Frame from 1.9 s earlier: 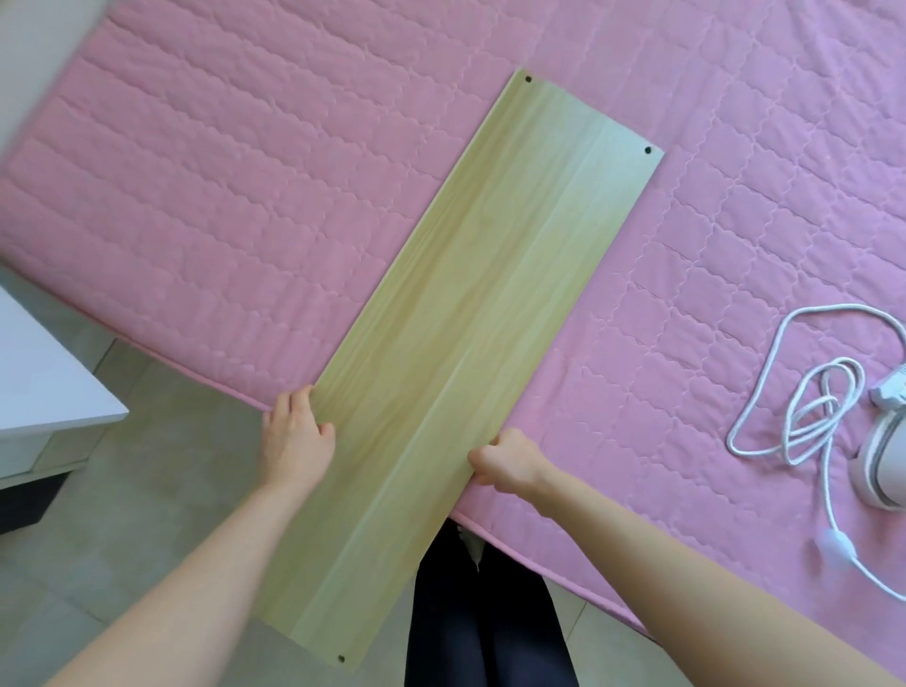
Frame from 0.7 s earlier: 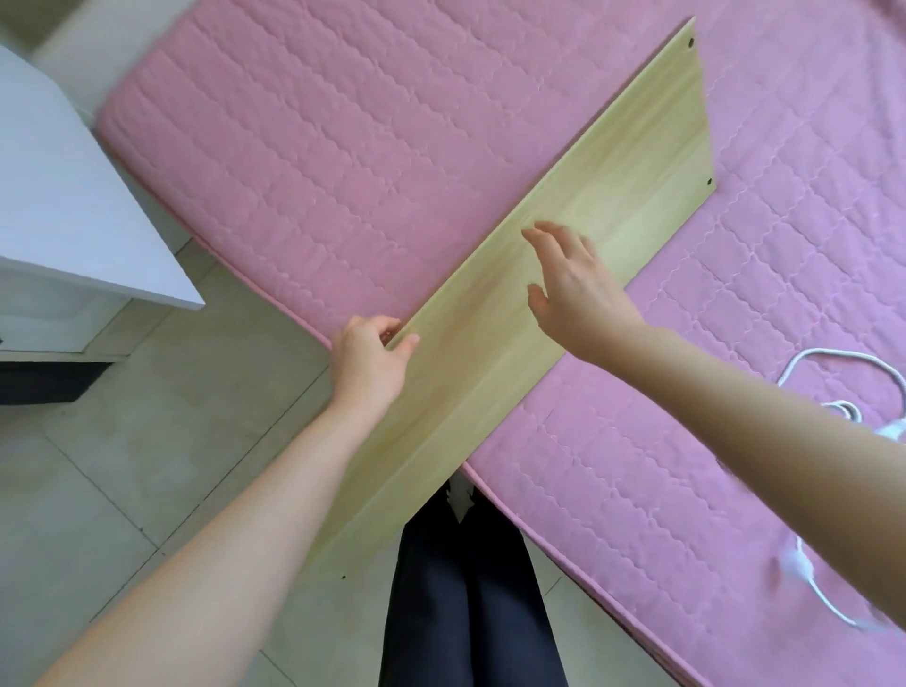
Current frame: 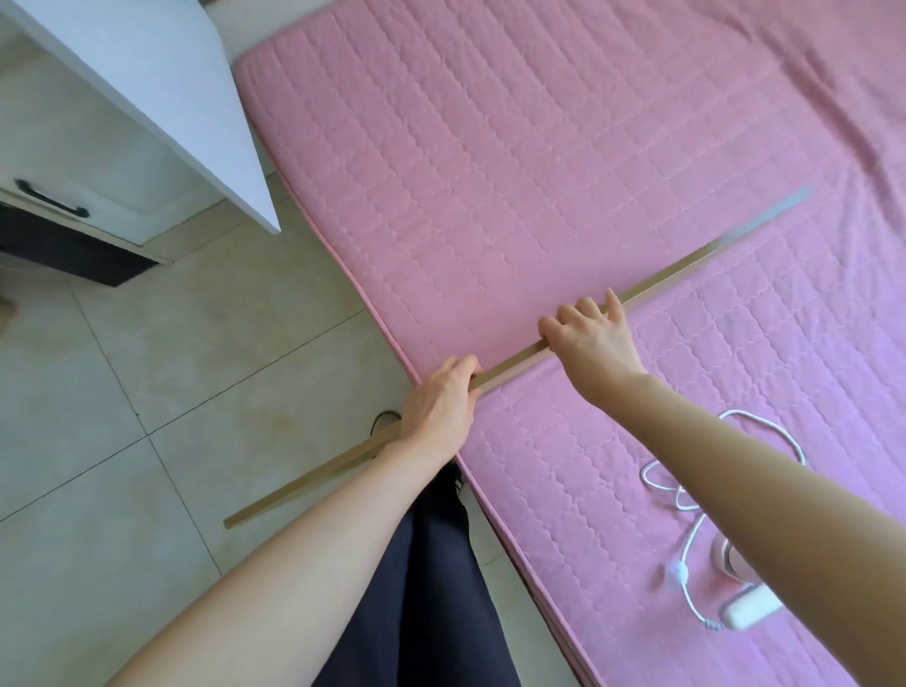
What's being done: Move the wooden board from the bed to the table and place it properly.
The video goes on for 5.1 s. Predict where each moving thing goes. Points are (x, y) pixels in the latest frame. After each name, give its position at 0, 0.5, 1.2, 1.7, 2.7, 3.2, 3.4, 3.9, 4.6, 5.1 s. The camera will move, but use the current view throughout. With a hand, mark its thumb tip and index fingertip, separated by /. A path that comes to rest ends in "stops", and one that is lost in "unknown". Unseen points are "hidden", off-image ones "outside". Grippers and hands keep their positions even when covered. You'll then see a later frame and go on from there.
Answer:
long wooden board: (512, 368) (360, 424) outside outside outside hidden hidden outside outside outside
left hand: (477, 383)/(475, 376) (278, 455)/(285, 436) outside outside unknown
right hand: (614, 366)/(574, 346) (431, 410)/(422, 404) outside outside unknown

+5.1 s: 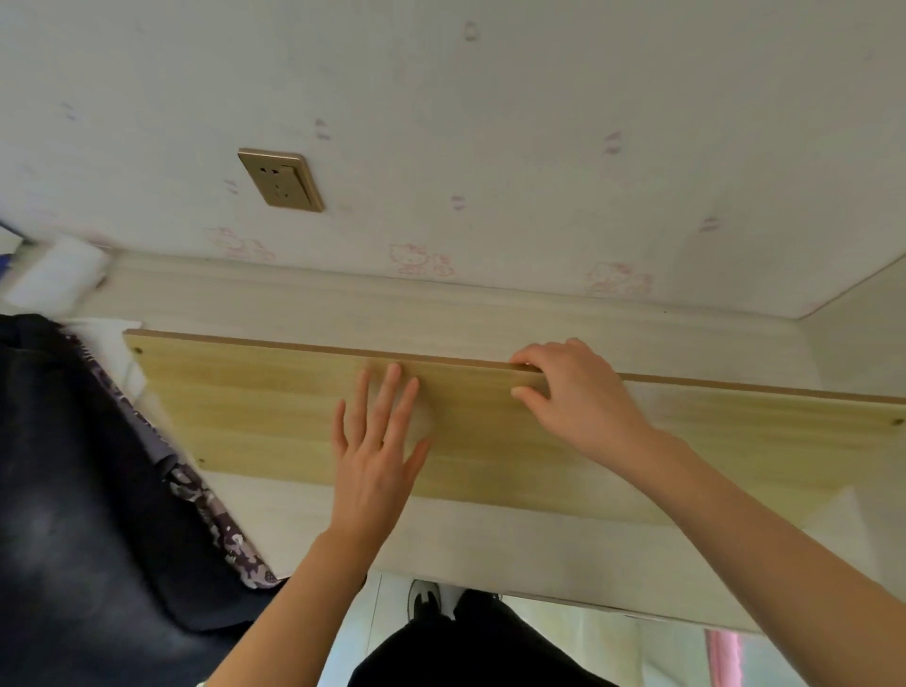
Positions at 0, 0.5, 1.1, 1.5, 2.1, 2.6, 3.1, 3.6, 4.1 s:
long wooden board: (488, 432) (497, 425) (477, 433) (474, 436) (467, 433) (453, 427) (448, 426) (467, 428) (467, 428)
left hand: (425, 436)/(409, 381) (413, 451)/(395, 403) (406, 451)/(391, 409) (402, 449)/(388, 415) (384, 465)/(369, 419) (366, 457)/(352, 412) (362, 458)/(348, 413) (401, 484)/(380, 447) (387, 562)/(395, 520)
right hand: (509, 382)/(508, 356) (491, 386)/(508, 338) (484, 396)/(501, 355) (483, 395)/(496, 358) (502, 469)/(517, 426) (478, 458)/(492, 418) (470, 453)/(485, 413) (489, 483)/(507, 439) (477, 585)/(493, 538)

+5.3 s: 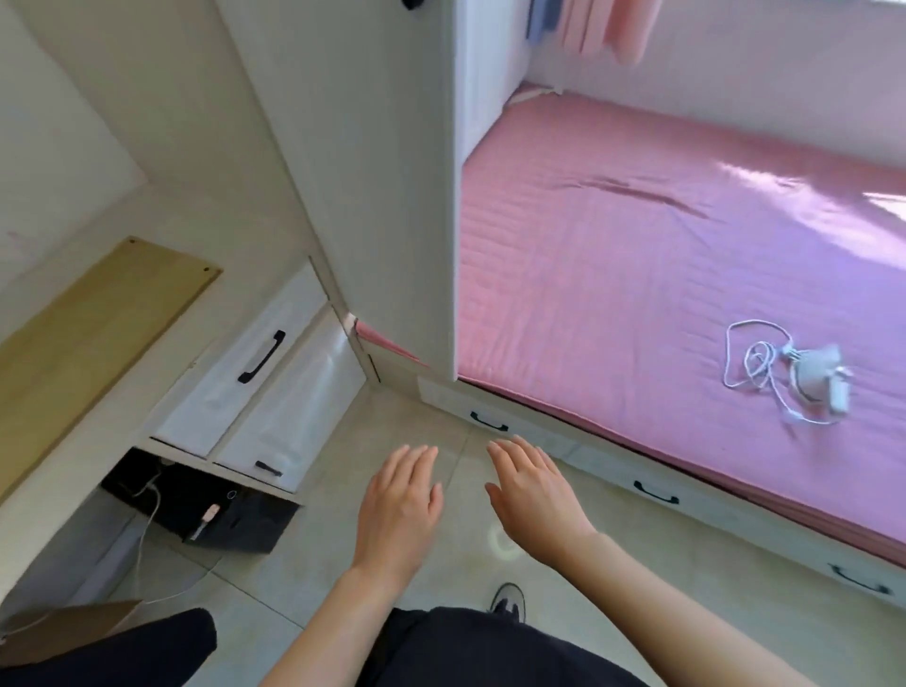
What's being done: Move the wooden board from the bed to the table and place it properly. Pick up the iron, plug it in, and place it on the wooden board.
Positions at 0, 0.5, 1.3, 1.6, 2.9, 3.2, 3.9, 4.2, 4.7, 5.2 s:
white power cord with plug: (759, 361) (759, 361) (759, 361) (759, 361) (759, 363) (762, 359) (757, 370) (768, 373) (784, 384) (796, 374)
left hand: (437, 487)/(431, 453) (612, 466)/(616, 433) (737, 338)/(740, 325) (759, 335)/(755, 325) (727, 361)/(719, 355) (734, 372)/(737, 366) (715, 363)/(727, 361) (739, 336)/(739, 338) (753, 336)/(756, 341) (791, 366)/(791, 383)
right hand: (489, 495)/(495, 451) (693, 503)/(708, 471) (838, 389)/(843, 385) (870, 388)/(870, 389) (772, 381)/(774, 387) (766, 357)/(761, 375) (753, 381)/(754, 376) (761, 387)/(768, 381) (781, 400)/(781, 400) (786, 380)/(787, 383)

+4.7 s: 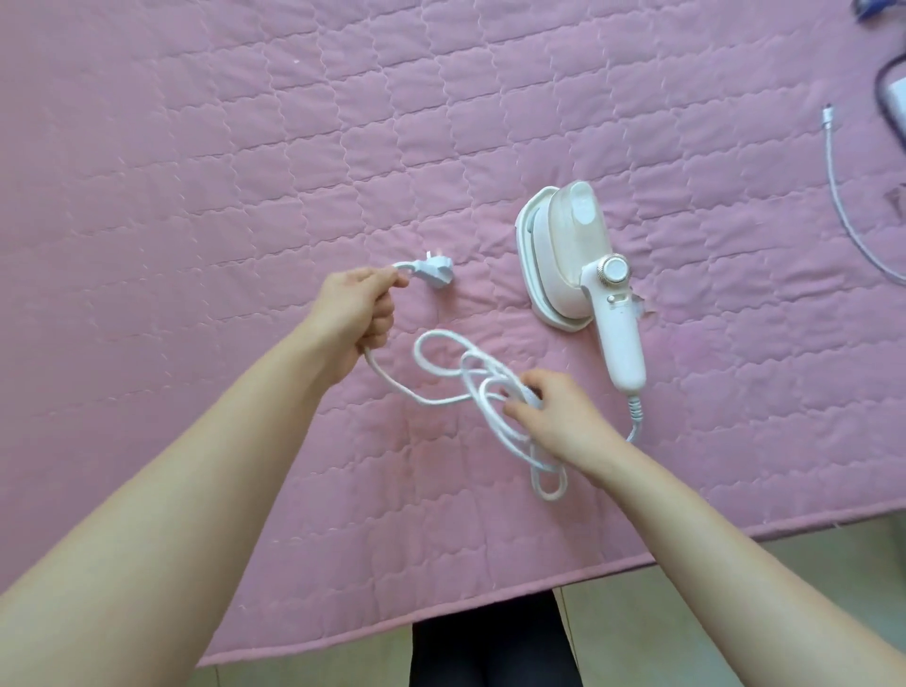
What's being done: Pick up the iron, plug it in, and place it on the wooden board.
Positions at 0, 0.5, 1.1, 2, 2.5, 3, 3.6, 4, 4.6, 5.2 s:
white handheld iron: (593, 272) (593, 272) (593, 272) (586, 270) (594, 270) (636, 299) (859, 415) hidden hidden hidden
white iron resting base: (538, 263) (538, 263) (538, 263) (538, 263) (537, 263) (517, 301) (314, 373) hidden hidden hidden
white power cord with plug: (488, 390) (500, 355) (481, 352) (490, 273) (506, 275) (475, 334) (250, 491) hidden hidden hidden
left hand: (393, 275)/(405, 285) (481, 345)/(505, 365) (513, 354)/(496, 346) (523, 290)/(478, 263) (538, 288)/(483, 257) (501, 327)/(466, 312) (298, 451)/(270, 430) unknown
right hand: (506, 403)/(504, 406) (496, 359)/(499, 367) (495, 398)/(499, 355) (588, 311)/(623, 311) (592, 338)/(599, 338) (642, 373)/(655, 378) (875, 673)/outside unknown

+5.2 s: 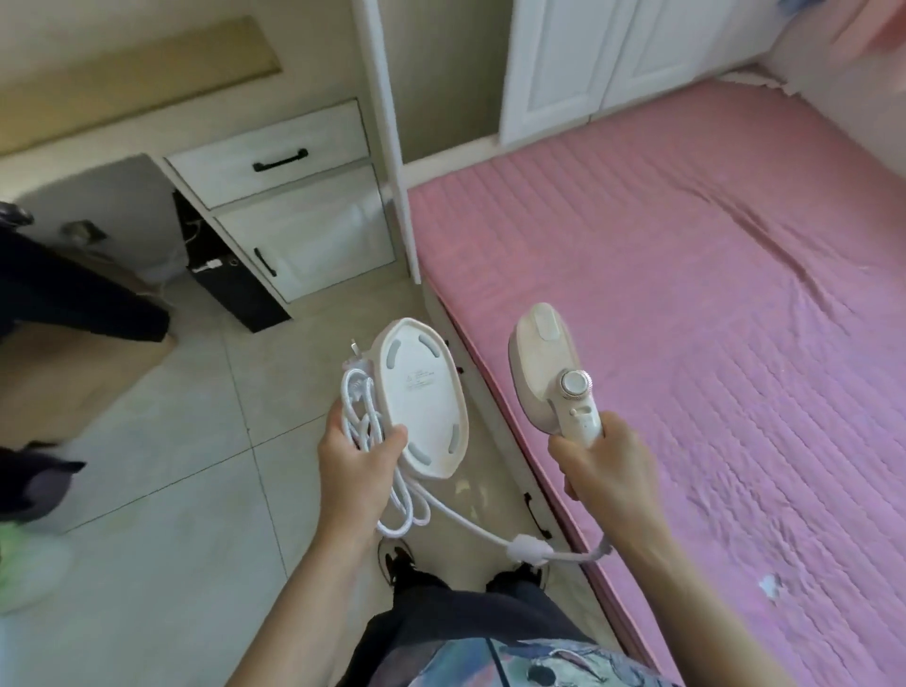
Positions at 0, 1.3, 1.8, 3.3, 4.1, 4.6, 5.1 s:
white handheld iron: (555, 382) (164, 150) (131, 85) outside outside (187, 14) (192, 22)
white iron resting base: (420, 398) (41, 179) (28, 118) (187, 38) stops
white power cord with plug: (371, 436) (2, 220) outside (158, 48) (157, 51) (99, 38) (81, 40)
left hand: (402, 426)/(379, 399) (41, 206)/(1, 197) (27, 142)/outside (176, 43)/(163, 46) (170, 51)/(159, 45) (114, 40)/(103, 27) (93, 38)/(87, 30)
right hand: (562, 449)/(571, 452) (173, 175)/(182, 174) (130, 100)/(139, 103) outside outside (178, 21)/(185, 18) (183, 32)/(190, 29)

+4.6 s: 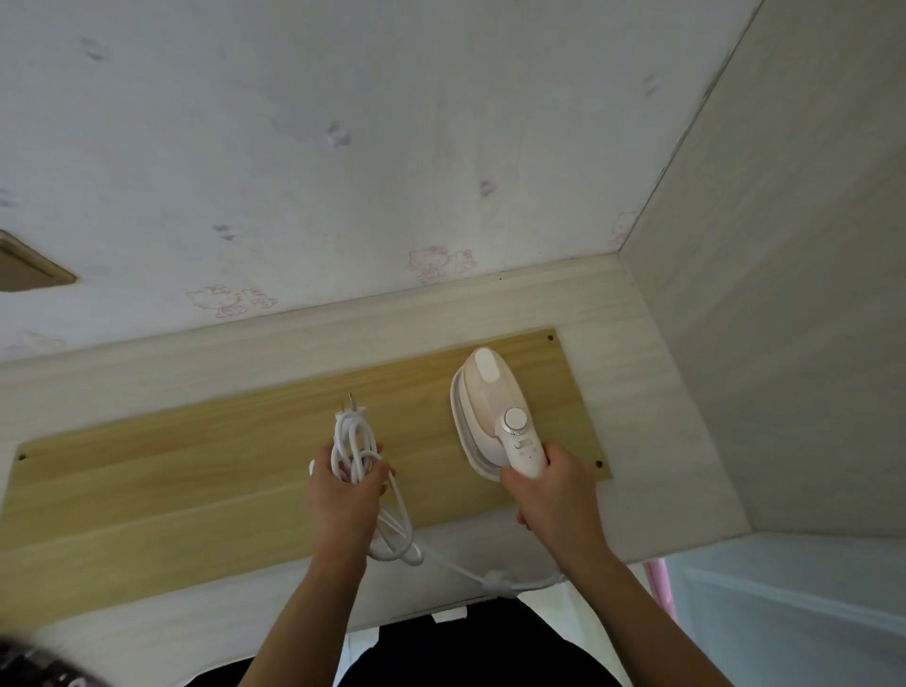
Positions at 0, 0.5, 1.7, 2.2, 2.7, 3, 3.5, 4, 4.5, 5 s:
white power cord with plug: (362, 467) (335, 476) (299, 485) (303, 478) (230, 473) (178, 481) (112, 490) (119, 479) (122, 454) (114, 469)
left hand: (383, 465)/(371, 442) (353, 468)/(346, 451) (296, 457)/(297, 437) (260, 463)/(264, 443) (124, 451)/(130, 428) (95, 451)/(97, 425) (26, 467)/(50, 451) outside/(13, 479) outside outside
right hand: (505, 474)/(519, 474) (501, 477)/(515, 479) (390, 445)/(396, 416) (387, 443)/(379, 469) (433, 445)/(430, 466) (279, 447)/(275, 433) (205, 496)/(234, 514) (233, 436)/(260, 462) (311, 412)/(331, 427) (223, 435)/(195, 451)

